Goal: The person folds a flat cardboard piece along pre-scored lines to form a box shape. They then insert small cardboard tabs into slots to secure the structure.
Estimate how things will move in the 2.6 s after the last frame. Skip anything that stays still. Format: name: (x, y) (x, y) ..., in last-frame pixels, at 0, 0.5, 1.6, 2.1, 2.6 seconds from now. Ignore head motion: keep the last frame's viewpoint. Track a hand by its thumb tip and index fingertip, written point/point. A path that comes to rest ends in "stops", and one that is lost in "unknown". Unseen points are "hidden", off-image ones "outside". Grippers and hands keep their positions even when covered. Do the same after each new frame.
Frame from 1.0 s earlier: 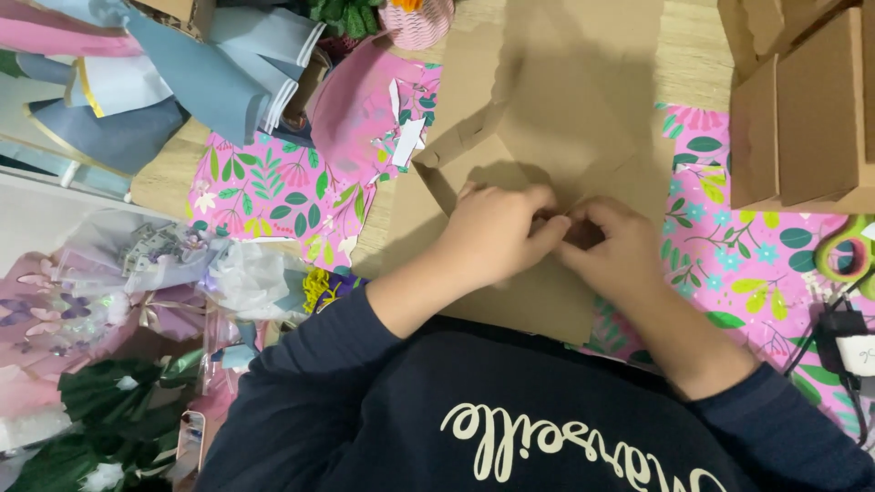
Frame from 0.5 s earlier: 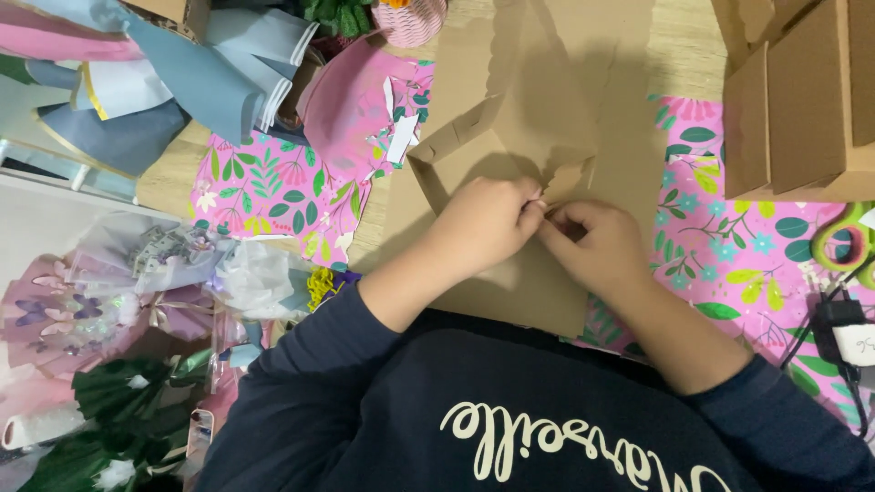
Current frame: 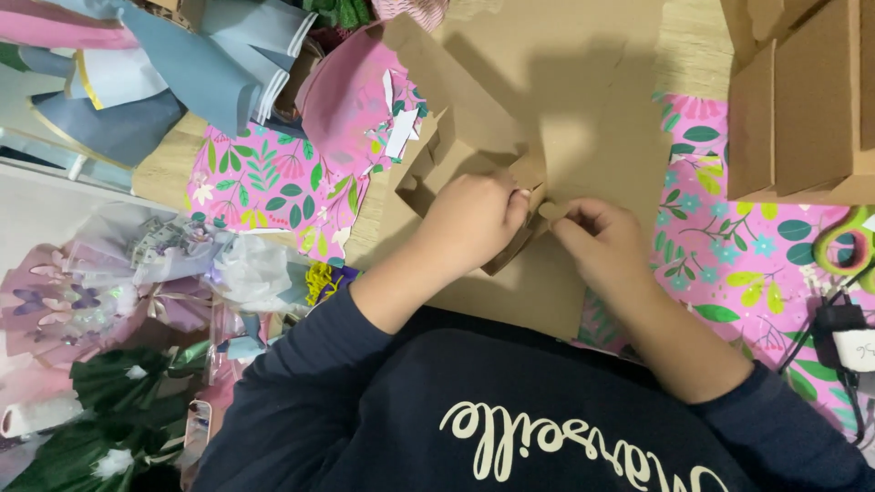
small brown cardboard box with scalloped lid: (468, 156) (475, 156) (479, 154) stops
left hand: (518, 193)/(504, 205) (531, 191)/(504, 204) (535, 185)/(520, 185) (541, 187)/(529, 188) (545, 188)/(529, 198)
right hand: (560, 222)/(554, 228) (572, 212)/(569, 217) (571, 208)/(573, 212) (573, 208)/(576, 216) (572, 210)/(576, 224)

